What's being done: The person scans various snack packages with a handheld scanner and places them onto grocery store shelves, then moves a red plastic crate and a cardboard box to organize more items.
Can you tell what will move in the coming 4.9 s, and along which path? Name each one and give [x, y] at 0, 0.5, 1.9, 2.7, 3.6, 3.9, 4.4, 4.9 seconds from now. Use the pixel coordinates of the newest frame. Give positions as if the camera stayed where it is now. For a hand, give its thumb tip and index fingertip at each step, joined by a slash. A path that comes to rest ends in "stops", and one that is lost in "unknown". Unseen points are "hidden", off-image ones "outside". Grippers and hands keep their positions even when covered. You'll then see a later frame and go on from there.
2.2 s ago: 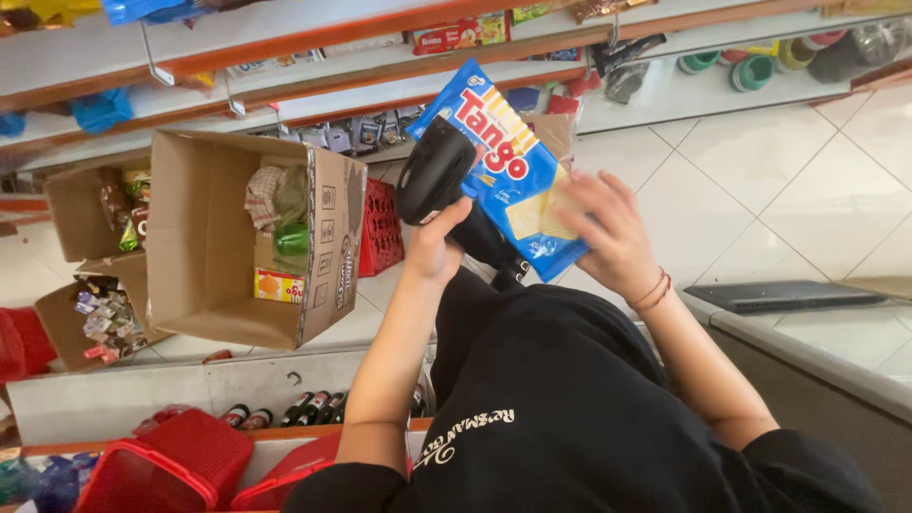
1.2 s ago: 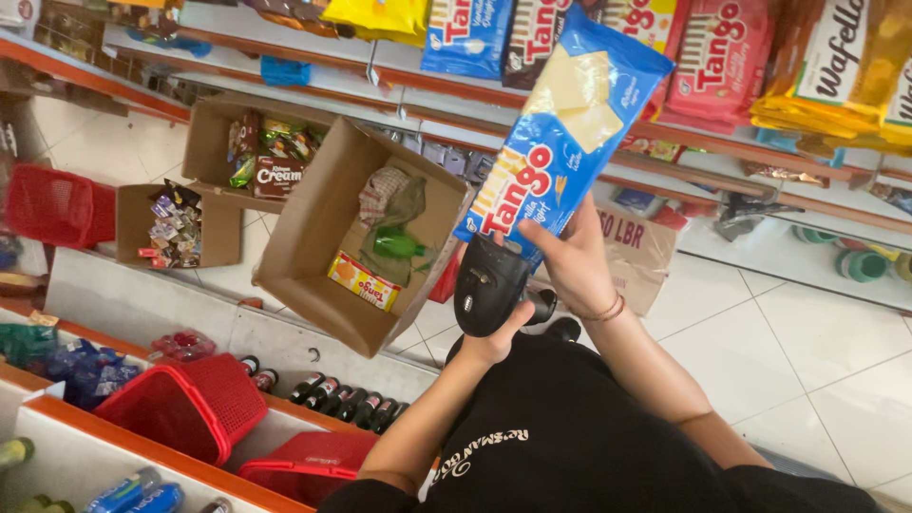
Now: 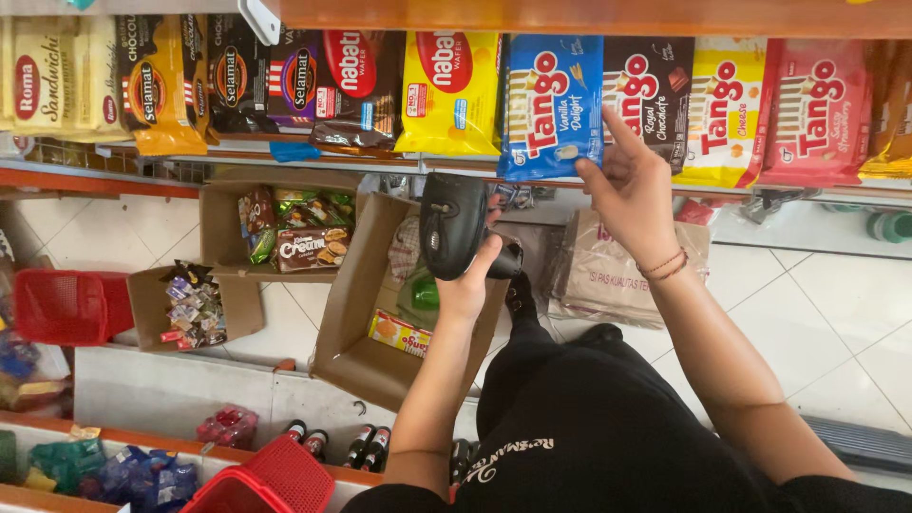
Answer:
blue Tango wafer pack: [553, 103] [501, 91] stops
yellow Tango wafer pack: [402, 335] [402, 335] [402, 335] [389, 335] [387, 325] [360, 331] [350, 340] [364, 400]
black handheld barcode scanner: [455, 225] [463, 251] [391, 371] [415, 347] [396, 363] [343, 391] [285, 444] [295, 458]
left hand: [498, 238]/[477, 197] [500, 264]/[495, 250] [411, 376]/[403, 376] [422, 337]/[423, 343] [406, 354]/[404, 356] [364, 390]/[352, 383] [320, 447]/[289, 424] [336, 471]/[244, 436]
right hand: [580, 166]/[605, 106] [588, 198]/[609, 145] [418, 364]/[406, 353] [390, 319]/[377, 310] [387, 314]/[387, 304] [367, 312]/[364, 301] [376, 326]/[368, 296] [361, 332]/[326, 369]

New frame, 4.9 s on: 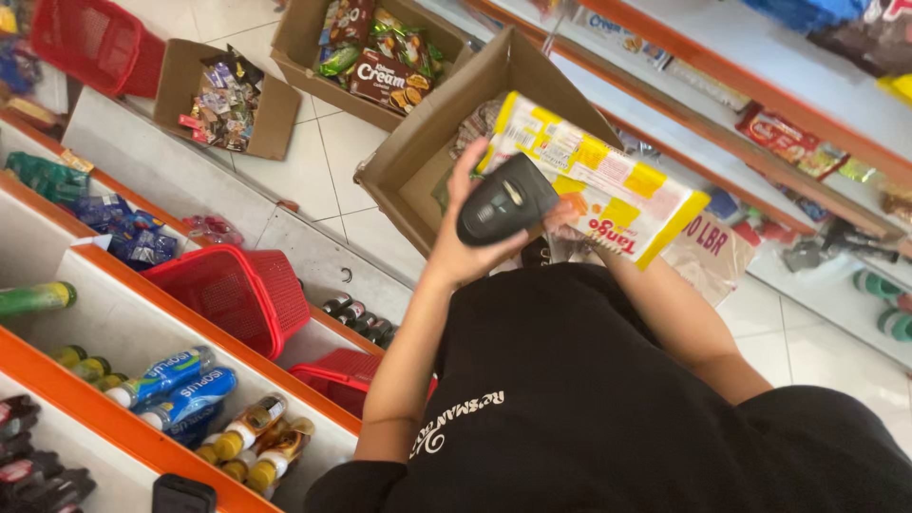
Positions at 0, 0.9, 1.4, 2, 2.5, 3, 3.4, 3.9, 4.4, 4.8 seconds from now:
yellow Tango wafer pack: [596, 181] [663, 212] [671, 221] [625, 196] [594, 207] [728, 233] outside outside outside outside
black handheld barcode scanner: [506, 201] [542, 199] [565, 209] [555, 169] [536, 183] [607, 238] [758, 219] [866, 122] [870, 114] [716, 195]
left hand: [524, 237]/[484, 152] [557, 228]/[553, 208] [578, 239]/[567, 230] [567, 208]/[578, 169] [542, 218]/[553, 184] [602, 280]/[627, 235] [765, 256]/[766, 225] [881, 163]/[893, 135] [887, 152]/[890, 131] [731, 223]/[725, 201]
right hand: [578, 145]/[533, 158] [702, 249]/[699, 217] [703, 257]/[700, 227] [613, 263]/[620, 246] [612, 322]/[674, 245] [684, 305]/[713, 266] outside outside outside outside

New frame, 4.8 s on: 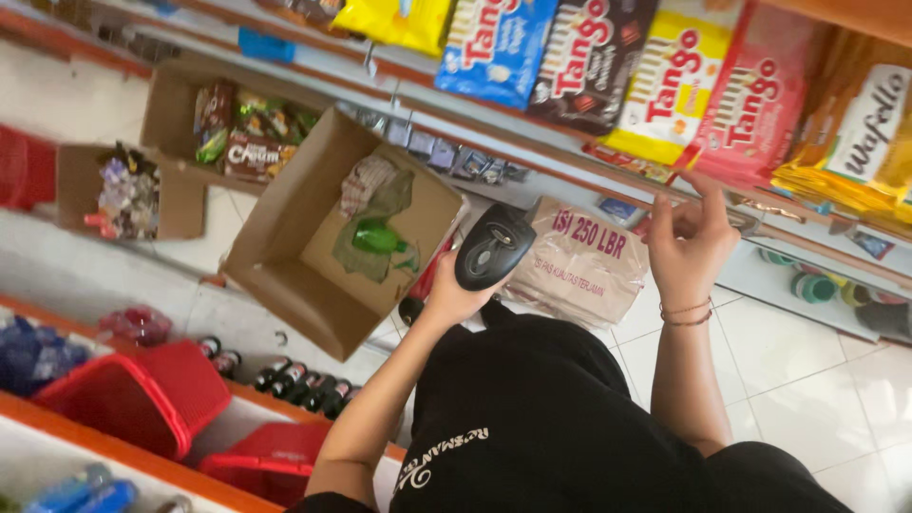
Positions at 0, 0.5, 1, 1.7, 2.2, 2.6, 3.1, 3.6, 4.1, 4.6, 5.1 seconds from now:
black handheld barcode scanner: [493, 248] [309, 329] [294, 241] [347, 228] [361, 232] [370, 223] [369, 226] [292, 225] [165, 143] [234, 137] [269, 143]
green spray bottle: [378, 238] [378, 238] [378, 238] [384, 233] [381, 214] [387, 208] [373, 203] [347, 184] [237, 94] [284, 127] [288, 133]
checkered and olive cleaning cloths: [373, 188] [373, 188] [373, 188] [373, 188] [373, 188] [378, 170] [357, 176] [290, 191] [197, 118] [297, 163] [304, 158]
left hand: [509, 273]/[503, 252] [360, 331]/[349, 324] [335, 243]/[335, 243] [375, 241]/[350, 244] [387, 243]/[381, 238] [394, 241]/[389, 237] [395, 240]/[398, 238] [330, 260]/[338, 236] [231, 165]/[218, 141] [269, 141]/[273, 141] [295, 143]/[289, 151]
right hand: [659, 194]/[679, 171] [381, 246]/[375, 230] [389, 250]/[394, 238] [400, 259]/[403, 227] [416, 222]/[404, 200] [409, 214]/[405, 191] [394, 215]/[394, 199] [367, 230]/[361, 209] [257, 116]/[256, 102] [295, 146]/[307, 143] [302, 128]/[312, 126]

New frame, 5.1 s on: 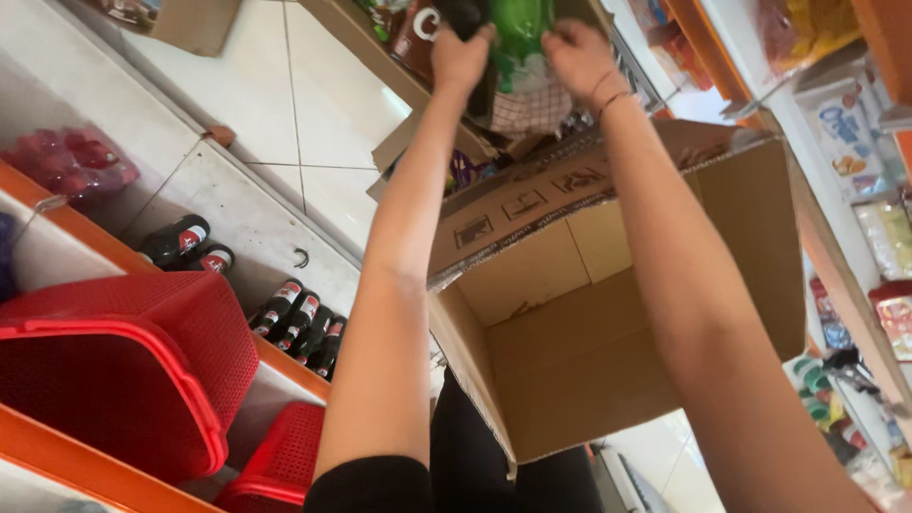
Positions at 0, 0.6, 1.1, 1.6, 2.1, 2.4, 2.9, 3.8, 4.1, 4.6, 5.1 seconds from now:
black handheld barcode scanner: [463, 14] [517, 21] stops
large brown cardboard box: [606, 285] [591, 290] [581, 293] [652, 374] [708, 419] [735, 408] [740, 397] [739, 386] stops
green spray bottle: [520, 26] [699, 95] stops
red Bintang plastic crate: hidden hidden hidden [570, 224] [570, 224] [570, 224] [570, 224] [570, 224] [570, 224] [563, 241] [560, 241]
left hand: [490, 23]/[459, 18] [352, 337]/[357, 308] [445, 393]/[422, 356] [568, 425]/[572, 378] [720, 409]/[744, 376] [763, 391]/[801, 364] [769, 365]/[803, 343] [543, 353]/[546, 326] [490, 320]/[491, 293] [475, 262]/[470, 232] [493, 269]/[477, 248]
right hand: [549, 31]/[554, 23] [746, 277]/[818, 247] [816, 319]/[829, 296] [827, 494]/[846, 481] outside outside/[815, 503] [803, 491]/[817, 482] [815, 405]/[838, 395] [686, 328]/[700, 314] [620, 308]/[632, 287] [601, 230]/[628, 197]

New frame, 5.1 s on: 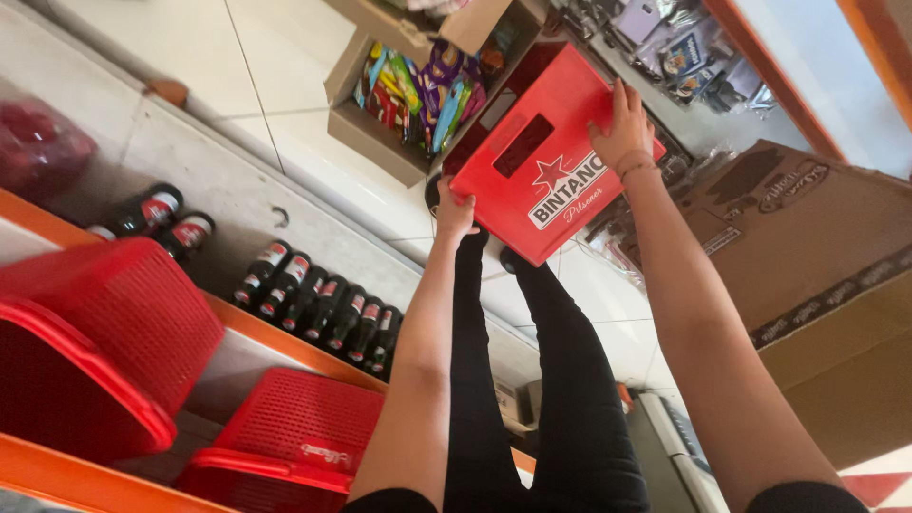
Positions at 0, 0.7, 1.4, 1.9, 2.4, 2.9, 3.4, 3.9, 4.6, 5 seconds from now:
large brown cardboard box: [798, 292] [798, 292] [798, 292] [798, 292] [798, 292] [798, 292] [798, 292] [829, 397] [897, 445] [873, 315]
red Bintang plastic crate: [553, 154] [560, 174] [580, 186] [578, 179] [573, 169] [571, 182] [600, 207] stops
left hand: [475, 196]/[455, 175] [485, 201]/[478, 170] [508, 176]/[507, 149] [520, 222]/[485, 188] [507, 184]/[505, 133] [502, 192]/[510, 136] [653, 283]/[689, 224] [817, 376]/[852, 324] [832, 395]/[875, 358] [651, 289]/[671, 253]
right hand: [592, 128]/[620, 78] [620, 159]/[651, 121] [584, 165]/[591, 129] [593, 152]/[615, 120] [614, 156]/[646, 138] [598, 189]/[638, 157] [649, 338]/[644, 319] [748, 421]/[732, 425] [800, 455]/[789, 451] [756, 441]/[733, 419]

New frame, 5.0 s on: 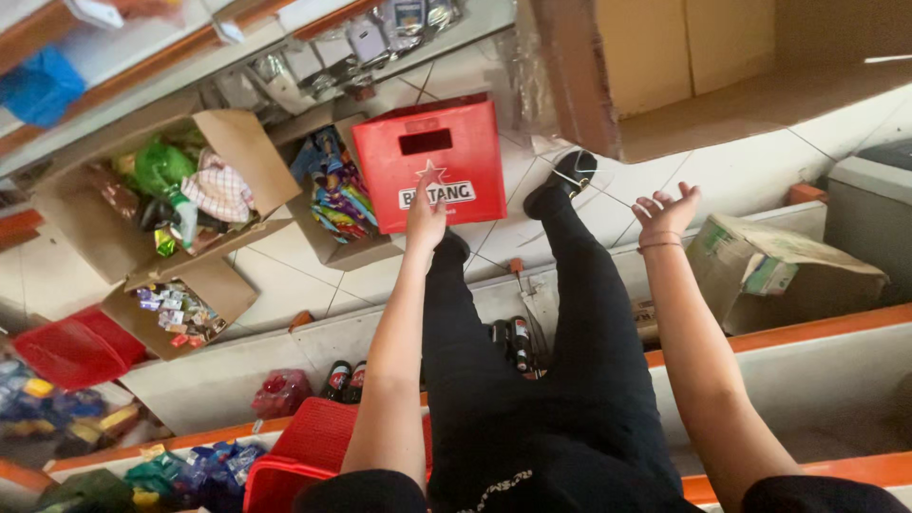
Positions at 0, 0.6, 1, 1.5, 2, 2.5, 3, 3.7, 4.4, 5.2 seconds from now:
small cardboard box of colorful snacks: [335, 192] [335, 192] [335, 192] [373, 185] [377, 200] [385, 248] [366, 274] [329, 292] [360, 95] [391, 99]
left hand: [443, 197]/[423, 170] [335, 253]/[326, 251] [354, 255]/[358, 264] [396, 221]/[399, 227] [391, 260]/[391, 261] [401, 303]/[407, 306] [384, 340]/[388, 340] [306, 382]/[311, 386] [250, 174]/[246, 170] [322, 175]/[325, 169]
right hand: [698, 179]/[686, 174] [390, 176]/[392, 174] [342, 155]/[337, 146] [349, 129]/[345, 116] [360, 157]/[352, 141] [365, 194]/[368, 186] [352, 216]/[352, 211] [348, 213]/[354, 208] [450, 77]/[465, 84] [477, 41]/[478, 42]

